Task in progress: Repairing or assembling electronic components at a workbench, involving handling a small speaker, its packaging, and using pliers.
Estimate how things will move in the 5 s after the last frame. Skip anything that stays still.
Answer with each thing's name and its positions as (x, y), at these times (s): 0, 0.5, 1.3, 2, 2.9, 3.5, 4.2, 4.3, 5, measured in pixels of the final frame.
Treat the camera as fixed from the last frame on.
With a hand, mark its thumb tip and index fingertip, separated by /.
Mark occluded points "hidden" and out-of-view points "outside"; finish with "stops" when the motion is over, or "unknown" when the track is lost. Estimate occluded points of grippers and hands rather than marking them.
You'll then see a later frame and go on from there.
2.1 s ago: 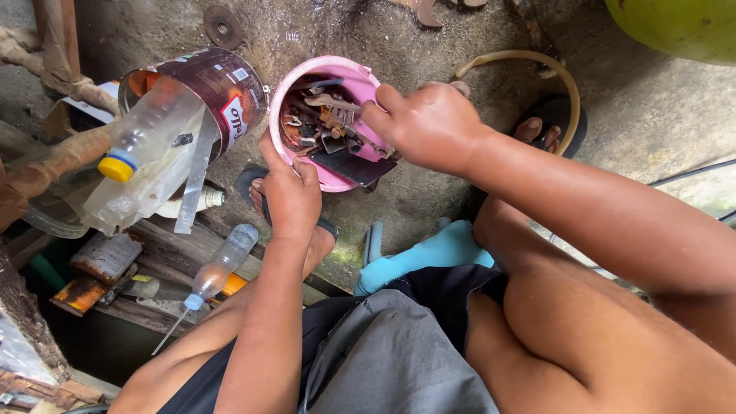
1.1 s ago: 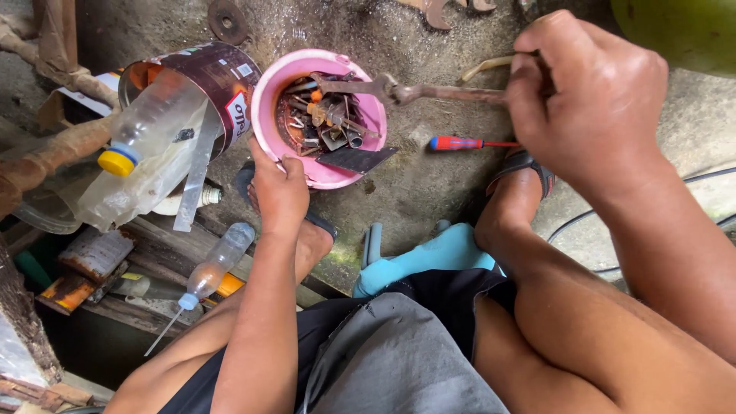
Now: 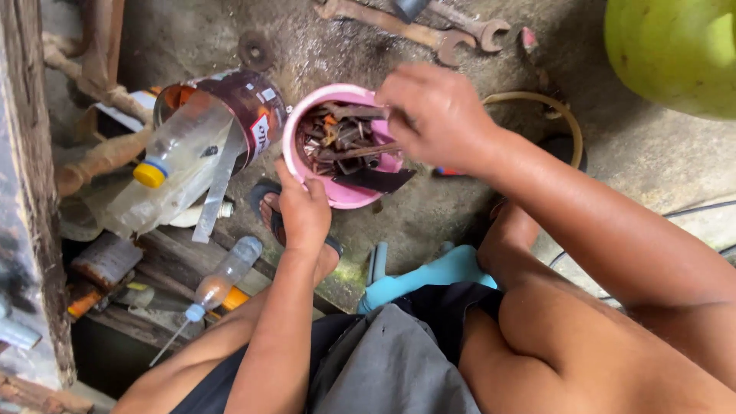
small pink tool bucket: (344, 146) (321, 159) (335, 143) (339, 148) (360, 94) (365, 39) stops
long rusty socket wrench: (366, 151) (365, 119) stops
bunch of large rusty wrenches: (414, 28) (414, 28) (399, 12) (389, 29) outside outside outside stops
short gray pipe piece: (409, 7) hidden hidden hidden hidden hidden hidden hidden outside
left hand: (306, 173)/(279, 151) (312, 187)/(290, 175) (336, 184)/(313, 165) (339, 186)/(313, 167) (357, 149)/(335, 121) (386, 126)/(372, 108) (337, 126)/(341, 116) (303, 99)/(307, 95) outside

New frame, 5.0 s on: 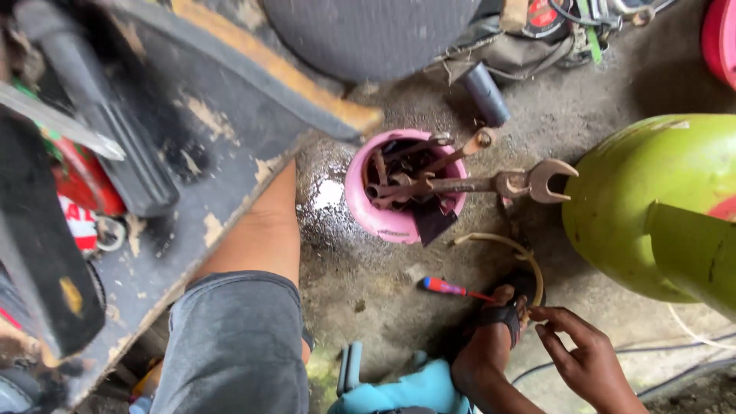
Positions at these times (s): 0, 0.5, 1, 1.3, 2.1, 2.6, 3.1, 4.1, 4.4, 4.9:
left hand: (356, 67)/(358, 76) (318, 129)/(313, 137) outside outside outside outside outside outside outside outside
right hand: (539, 331)/(530, 312) (501, 328)/(491, 311) outside/(428, 381) outside outside outside outside outside outside outside

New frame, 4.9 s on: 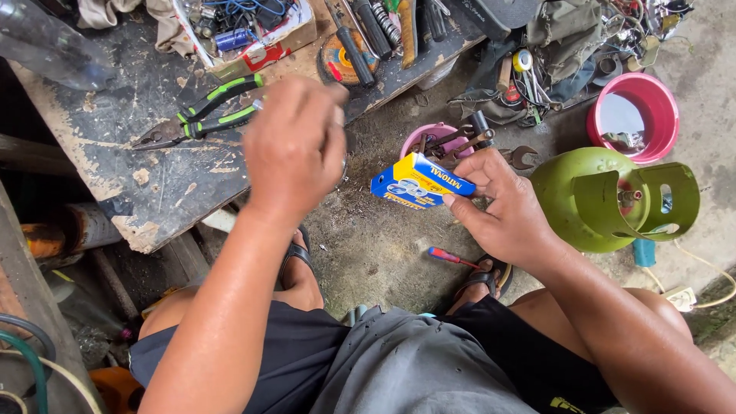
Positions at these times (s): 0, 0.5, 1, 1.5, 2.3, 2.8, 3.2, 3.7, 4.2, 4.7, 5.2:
blue and yellow electrical tape box: (422, 183) (420, 195) (410, 200) (411, 212) (417, 249) (414, 229) (438, 176) (428, 125) (407, 123) stops
left hand: (326, 116)/(339, 98) (400, 231)/(424, 162) (395, 245)/(408, 163) (415, 243)/(426, 180) (417, 208)/(430, 214) (399, 176)/(432, 184) (387, 183)/(413, 139) (414, 168)/(397, 109) (394, 146)/(379, 111) (388, 147)/(377, 122) (389, 144)/(376, 116)
right hand: (449, 198)/(458, 180) (468, 196)/(464, 195) (450, 211)/(441, 196) (430, 215)/(441, 213) (445, 218)/(442, 211) (447, 207)/(447, 201) (447, 188)/(436, 197) (449, 154)/(433, 163) (425, 163)/(412, 171) (481, 82)/(485, 67) (448, 42)/(457, 12)

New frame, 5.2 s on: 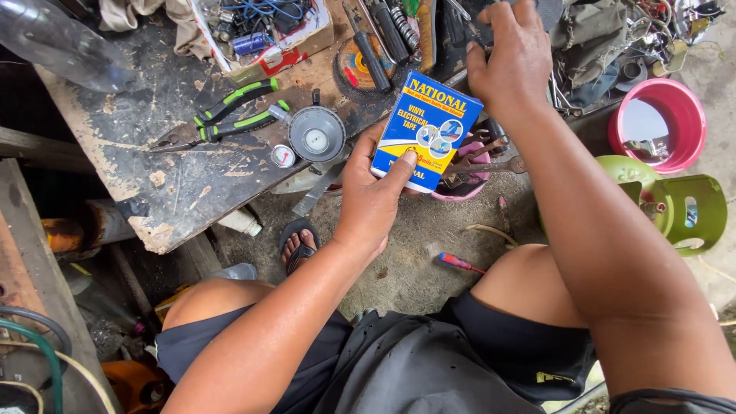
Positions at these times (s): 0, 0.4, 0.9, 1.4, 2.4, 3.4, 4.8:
blue and yellow electrical tape box: (427, 131) (419, 134) (414, 144) (418, 144) (484, 2) outside outside
open cardboard box of electronic parts: (263, 30) (263, 30) (263, 30) (263, 30) (263, 30) (268, 18) outside
left hand: (411, 153)/(398, 123) (405, 154)/(391, 124) (398, 163)/(386, 138) (399, 161)/(390, 137) (418, 133)/(393, 95) (414, 213)/(428, 171) (417, 202)/(423, 183)
right hand: (473, 47)/(484, 17) (483, 31)/outside (479, 35)/outside (478, 33)/outside (498, 18)/outside outside outside

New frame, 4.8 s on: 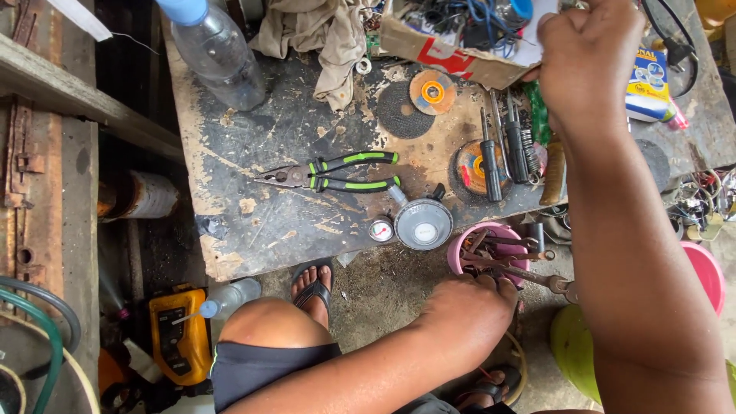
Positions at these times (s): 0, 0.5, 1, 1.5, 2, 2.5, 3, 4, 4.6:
open cardboard box of electronic parts: (466, 34) (485, 35) (422, 103) stops
small white tape roll: (363, 66) (363, 66) (363, 66) (360, 65) (387, 72) (421, 81) (453, 177) (444, 183) (342, 113)
left hand: (482, 312)/(492, 295) (488, 318)/(500, 301) (506, 309)/(510, 296) (490, 313)/(504, 302) (490, 314)/(498, 303) (467, 299)/(483, 295) (396, 218)/(405, 186) (407, 242)/(426, 200) (407, 244)/(422, 202)
right hand: (544, 25)/outside (560, 35)/(559, 7) (418, 42)/(403, 37) (371, 66)/(377, 64) (360, 44)/(361, 49) (417, 80)/(413, 65) (449, 175)/(455, 172) (434, 180)/(446, 177) (377, 105)/(375, 96)

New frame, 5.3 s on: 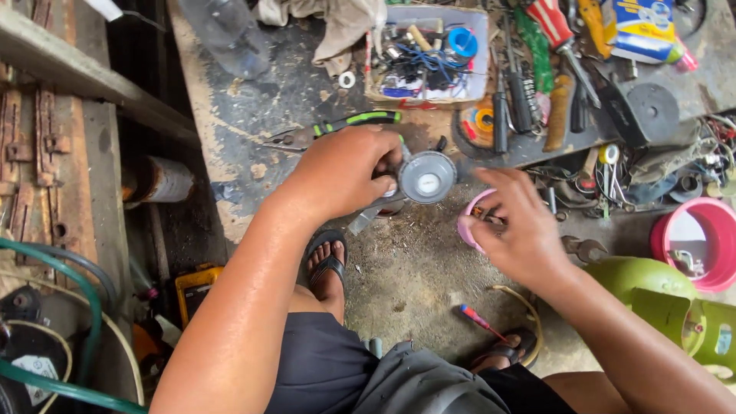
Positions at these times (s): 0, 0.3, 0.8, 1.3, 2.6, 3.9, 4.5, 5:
gray gas regulator with gauge: (427, 177) (421, 173) (450, 135) (431, 155) stops
open cardboard box of electronic parts: (427, 55) (427, 55) (427, 55) (427, 55) (435, 49) (435, 31) (428, 40) (431, 42)
left hand: (387, 184)/(388, 169) (388, 197)/(388, 174) (416, 158)/(418, 130) (394, 180)/(397, 157) (391, 90)/(385, 86) (397, 64)/(387, 61) (392, 90)/(383, 85) (397, 98)/(387, 87)
right hand: (470, 217)/(480, 174) (428, 211)/(443, 153) (438, 168)/(464, 110) (425, 184)/(444, 128) (451, 192)/(465, 136) (454, 189)/(465, 139) (473, 175)/(472, 143) (651, 62)/(704, 22)

